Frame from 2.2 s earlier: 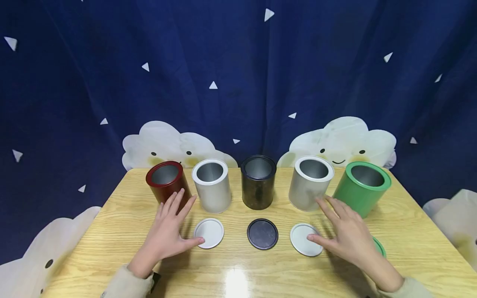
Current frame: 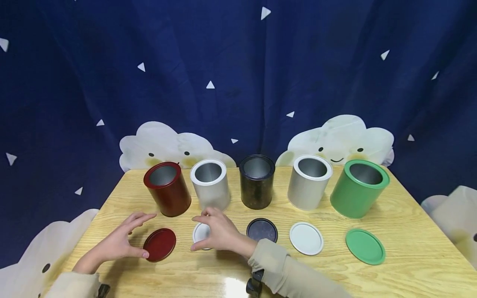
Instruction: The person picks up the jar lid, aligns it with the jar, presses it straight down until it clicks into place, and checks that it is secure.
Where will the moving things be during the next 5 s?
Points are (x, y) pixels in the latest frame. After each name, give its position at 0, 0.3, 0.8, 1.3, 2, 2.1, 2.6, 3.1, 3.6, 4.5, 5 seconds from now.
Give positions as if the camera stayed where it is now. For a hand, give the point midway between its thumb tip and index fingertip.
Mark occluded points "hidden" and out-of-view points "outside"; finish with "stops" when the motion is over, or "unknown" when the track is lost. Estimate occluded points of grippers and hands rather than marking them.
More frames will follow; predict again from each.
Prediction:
dark red round lid: (160, 245) (160, 245) (160, 245) (160, 245) (160, 245) (160, 245) (160, 240) (158, 235) (155, 226) (153, 209) (152, 196)
left hand: (156, 234) (155, 235) (154, 239) (155, 247) (156, 246) (156, 245) (157, 242) (153, 238) (150, 229) (146, 211) (143, 199)
right hand: (194, 234) (185, 237) (178, 238) (177, 243) (174, 246) (173, 247) (170, 241) (166, 235) (166, 226) (164, 208) (163, 196)

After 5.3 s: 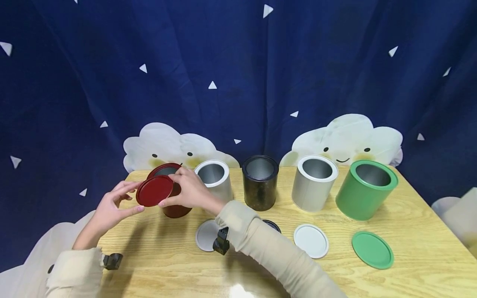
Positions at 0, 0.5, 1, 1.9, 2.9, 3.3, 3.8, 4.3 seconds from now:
dark red round lid: (155, 190) (156, 179) (158, 172) (163, 174) stops
left hand: (146, 195) (148, 183) (151, 176) (157, 177) (159, 177) (156, 174) (158, 180) (167, 191)
right hand: (166, 190) (165, 180) (168, 173) (172, 176) (174, 175) (173, 173) (175, 177) (183, 187)

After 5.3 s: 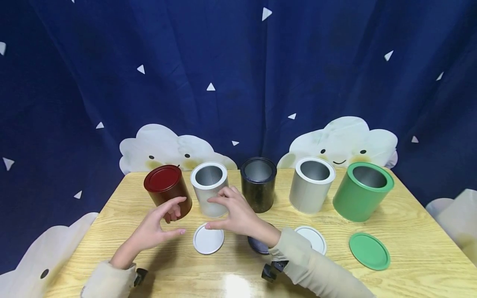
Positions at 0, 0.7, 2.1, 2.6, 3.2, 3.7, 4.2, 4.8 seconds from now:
white round lid: (209, 238) (209, 238) (209, 238) (208, 238) (208, 238) (208, 239) (207, 235) (207, 227)
left hand: (188, 215) (197, 226) (202, 238) (204, 236) (203, 237) (203, 238) (202, 234) (201, 227)
right hand: (209, 213) (219, 223) (220, 235) (219, 236) (219, 237) (218, 237) (218, 234) (218, 226)

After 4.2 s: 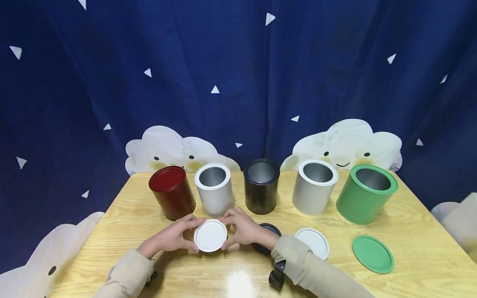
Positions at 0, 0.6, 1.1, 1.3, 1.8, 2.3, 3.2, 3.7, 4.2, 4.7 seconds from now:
white round lid: (210, 235) (210, 227) (210, 222) (210, 220) (209, 213) (208, 205) (208, 191) (209, 185) (209, 179) (210, 174)
left hand: (206, 234) (204, 227) (203, 223) (201, 221) (201, 215) (201, 207) (200, 193) (201, 187) (203, 181) (204, 176)
right hand: (221, 235) (221, 226) (222, 222) (222, 220) (222, 213) (221, 206) (221, 191) (222, 185) (221, 179) (222, 174)

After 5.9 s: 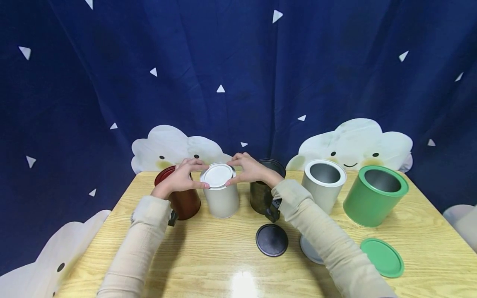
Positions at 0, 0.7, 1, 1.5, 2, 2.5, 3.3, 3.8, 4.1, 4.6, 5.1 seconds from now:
left hand: (211, 177) (212, 176) (212, 176) (215, 177) (212, 177) (213, 174) (217, 182) (223, 193) (229, 200) (238, 208) (245, 216)
right hand: (228, 175) (230, 174) (230, 175) (229, 174) (229, 175) (229, 173) (239, 176) (252, 185) (260, 190) (268, 197) (277, 207)

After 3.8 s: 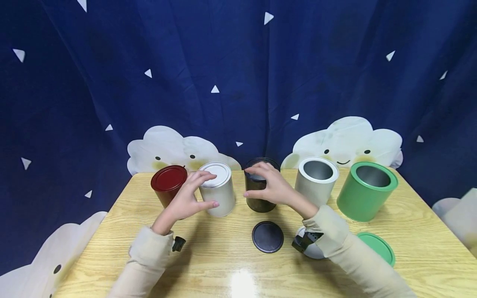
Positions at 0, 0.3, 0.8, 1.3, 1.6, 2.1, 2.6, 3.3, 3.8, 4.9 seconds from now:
left hand: (219, 191) (225, 198) (233, 206) (241, 214) (245, 217) (249, 221) (253, 226) (255, 232) (258, 233) (261, 230)
right hand: (247, 182) (254, 187) (262, 194) (272, 203) (277, 208) (282, 214) (280, 223) (278, 231) stops

